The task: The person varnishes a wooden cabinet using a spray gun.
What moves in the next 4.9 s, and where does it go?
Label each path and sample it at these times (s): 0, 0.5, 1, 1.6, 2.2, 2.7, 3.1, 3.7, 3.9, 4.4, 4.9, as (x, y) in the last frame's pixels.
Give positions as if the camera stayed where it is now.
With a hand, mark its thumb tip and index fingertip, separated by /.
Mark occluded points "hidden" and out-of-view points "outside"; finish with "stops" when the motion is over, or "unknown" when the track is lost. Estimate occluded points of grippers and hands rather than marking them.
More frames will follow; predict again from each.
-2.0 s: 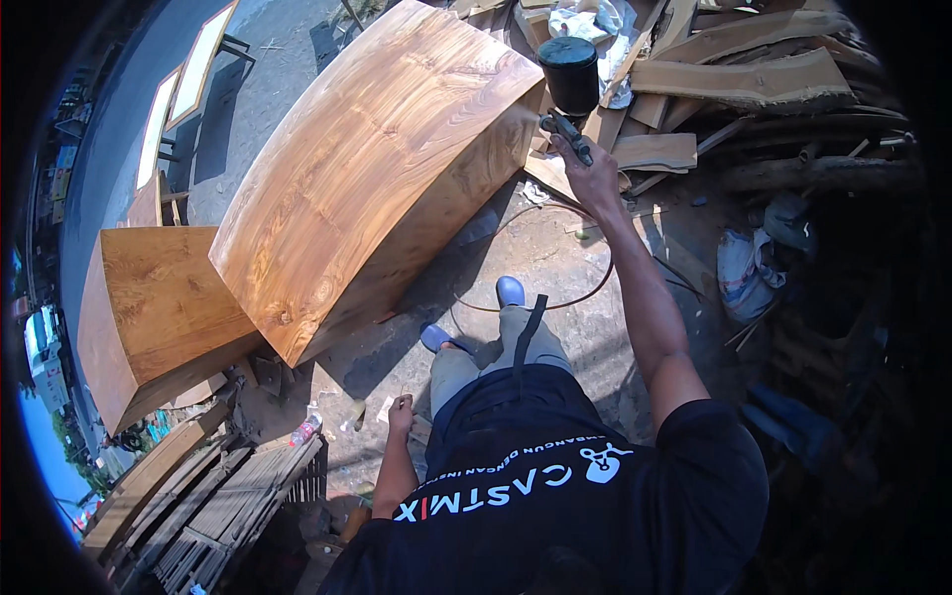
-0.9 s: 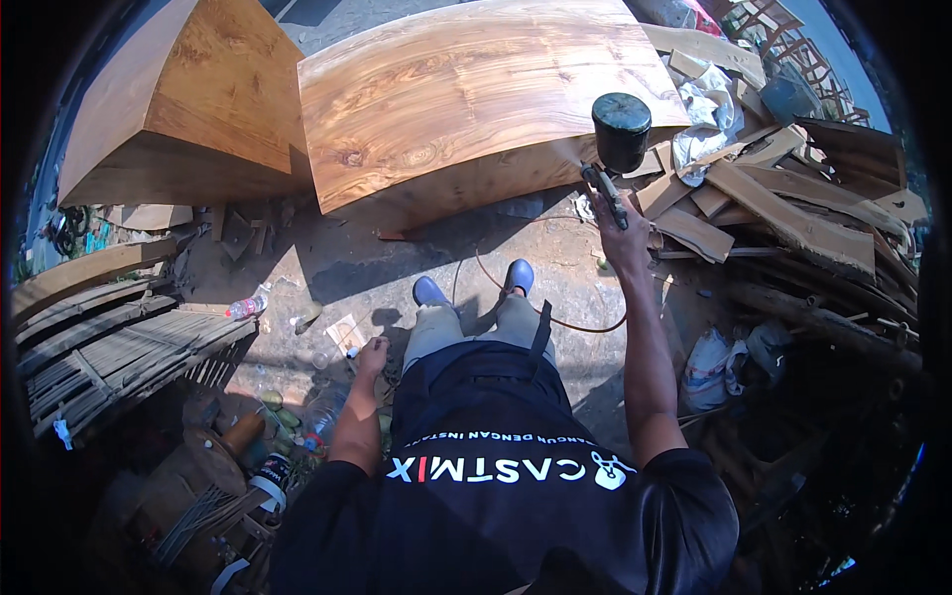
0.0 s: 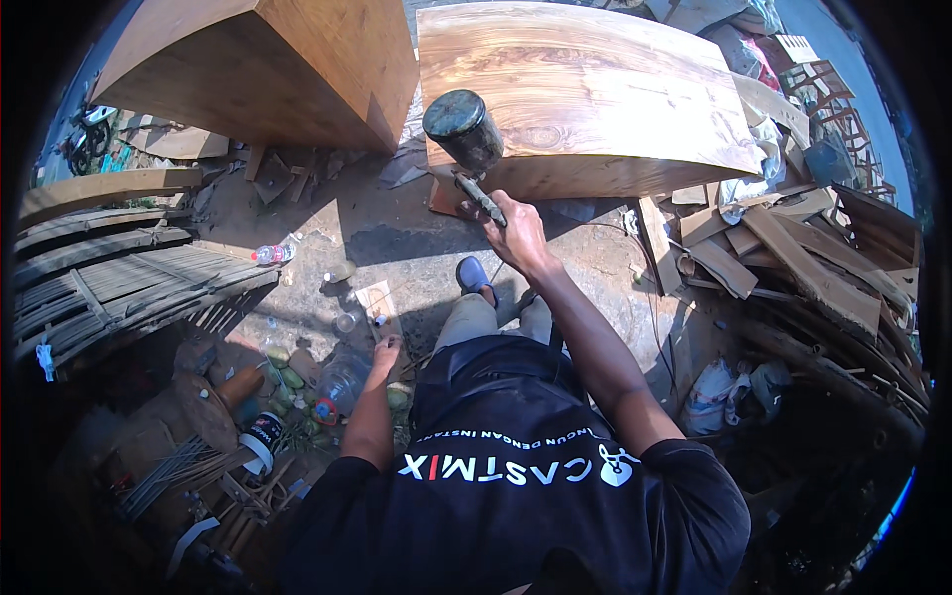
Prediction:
spray gun with black paint cup: (473, 161) (600, 144) (658, 161) (705, 160) (789, 341) (782, 384) (805, 306) (575, 48) (483, 32) (355, 127) (448, 21)
left hand: (398, 337)/(398, 334) (390, 314)/(392, 314) (580, 266)/(585, 243) (641, 247)/(647, 239) (717, 334)/(714, 340) (720, 349)/(713, 358) (729, 305)/(728, 310) (556, 157)/(565, 158) (495, 135)/(506, 134) (434, 187)/(438, 181) (433, 195)/(437, 183)
right hand: (477, 213)/(496, 211) (570, 180)/(586, 198) (627, 197)/(606, 205) (689, 207)/(664, 185) (770, 334)/(753, 326) (769, 360)/(753, 351) (779, 296)/(762, 290) (550, 81)/(546, 97) (462, 64)/(471, 81) (367, 156)/(388, 162) (427, 53)/(441, 66)

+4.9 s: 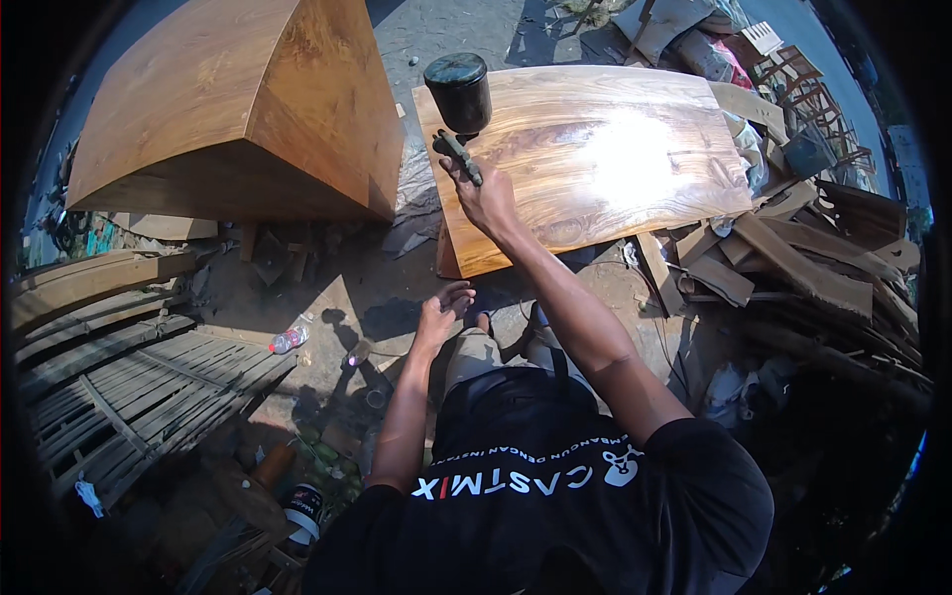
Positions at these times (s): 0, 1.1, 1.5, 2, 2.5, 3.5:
spray gun with black paint cup: (464, 123) (459, 112) (546, 94) (672, 97) (732, 107) (740, 108)
left hand: (466, 302)/(466, 286) (425, 360)/(425, 358) (427, 368)/(427, 365) (458, 377)/(456, 377) (497, 376)/(494, 378) (498, 362)/(506, 376)
right hand: (449, 167)/(462, 175) (446, 146)/(467, 164) (527, 123)/(546, 142) (655, 112)/(659, 136) (719, 114)/(716, 131) (729, 120)/(730, 133)

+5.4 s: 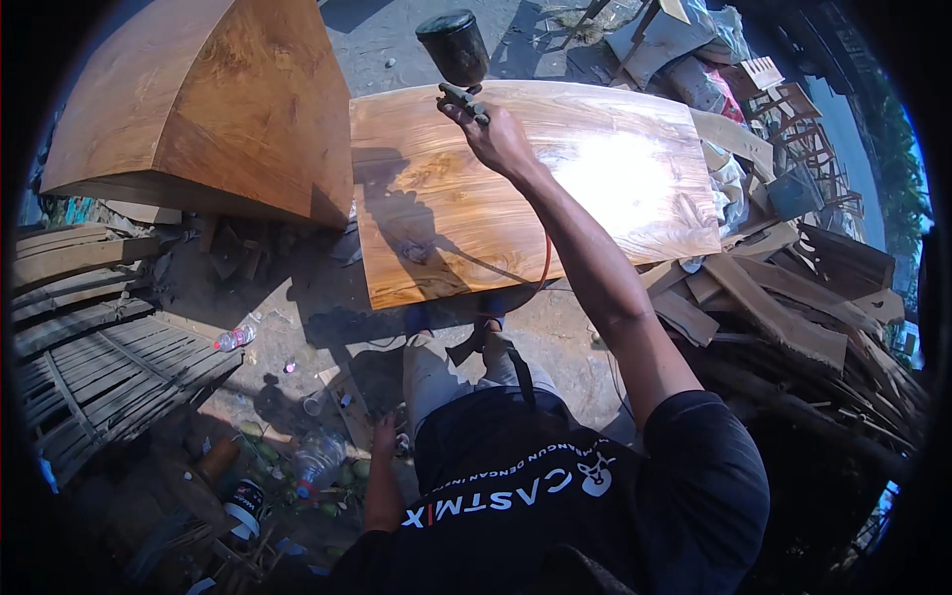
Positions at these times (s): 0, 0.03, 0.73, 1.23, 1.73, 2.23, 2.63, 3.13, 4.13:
spray gun with black paint cup: (463, 76) (482, 75) (665, 103) (713, 123) (742, 136) (722, 124) (677, 95) (597, 67) (378, 48)
left hand: (392, 411)/(399, 414) (392, 411)/(400, 414) (404, 401)/(408, 409) (407, 402)/(411, 410) (403, 402)/(404, 409) (404, 395)/(407, 403) (406, 395)/(412, 403) (408, 403)/(413, 410) (407, 418)/(412, 420)
right hand: (451, 110)/(474, 127) (467, 107)/(488, 125) (647, 118)/(646, 132) (699, 132)/(697, 139) (728, 141)/(726, 149) (707, 133)/(706, 137) (664, 115)/(667, 133) (589, 96)/(605, 117) (378, 84)/(411, 98)

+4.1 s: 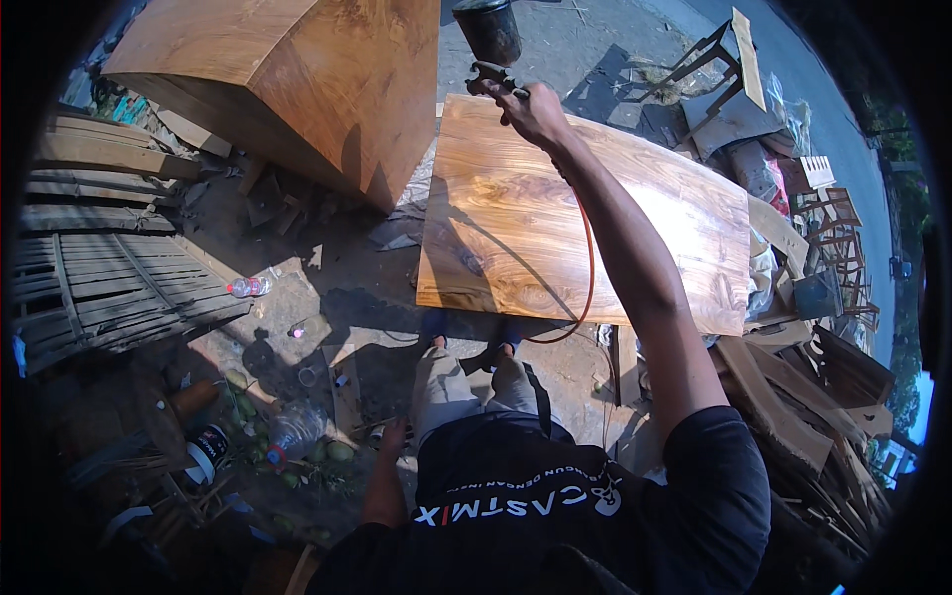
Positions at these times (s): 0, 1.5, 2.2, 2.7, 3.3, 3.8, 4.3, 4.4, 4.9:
spray gun with black paint cup: (495, 55) (744, 161) (777, 190) (767, 177) (712, 128) (757, 181) (797, 231) (797, 243) (780, 253)
left hand: (406, 417)/(410, 419) (417, 404)/(420, 414) (413, 406)/(411, 415) (418, 404)/(414, 412) (416, 407)/(418, 418) (407, 401)/(407, 409) (406, 394)/(403, 399) (409, 392)/(406, 398) (419, 375)/(415, 380)
right hand: (487, 90)/(511, 113) (729, 173)/(726, 181) (761, 196)/(761, 213) (752, 186)/(746, 191) (704, 145)/(697, 158) (741, 190)/(736, 193) (780, 229)/(774, 244) (781, 243)/(774, 257) (765, 256)/(758, 269)

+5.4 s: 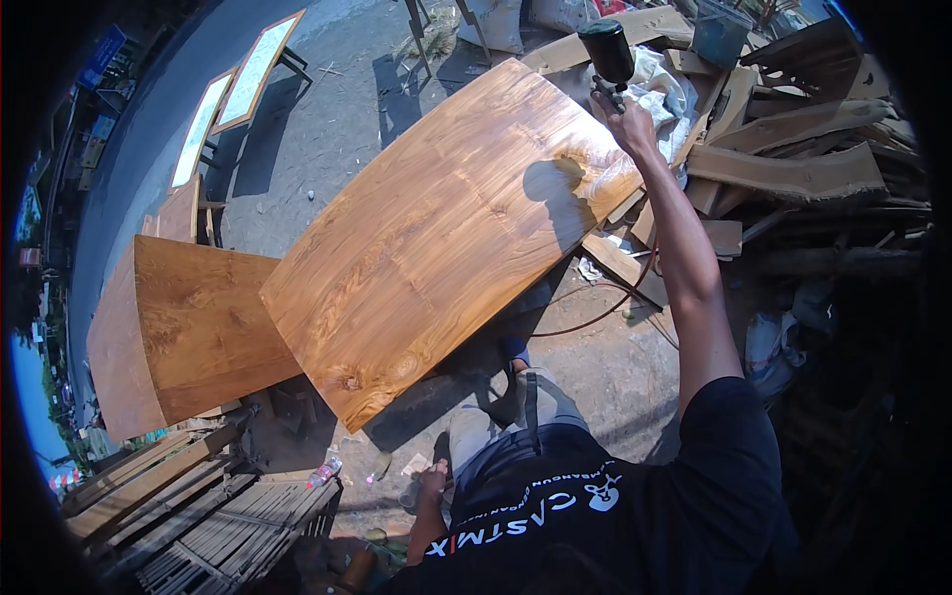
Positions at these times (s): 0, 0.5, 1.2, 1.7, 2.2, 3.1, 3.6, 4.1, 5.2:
spray gun with black paint cup: (611, 74) (562, 131) (687, 286) (588, 450) (656, 486) (592, 583) (584, 588) (524, 580) (483, 503)
left hand: (443, 459)/(448, 463) (450, 467)/(455, 470) (513, 497)/(521, 495) (529, 496)/(529, 490) (680, 486)/(655, 481) (604, 577)/(573, 580) (594, 587)/(573, 588) (531, 574)/(504, 581) (478, 497)/(474, 509)
right hand: (606, 103)/(615, 107) (563, 161)/(574, 184) (662, 309)/(650, 317) (608, 478)/(602, 461) (684, 478)/(670, 475) (627, 574)/(613, 568) (620, 578)/(598, 577) outside (475, 513)/(455, 504)

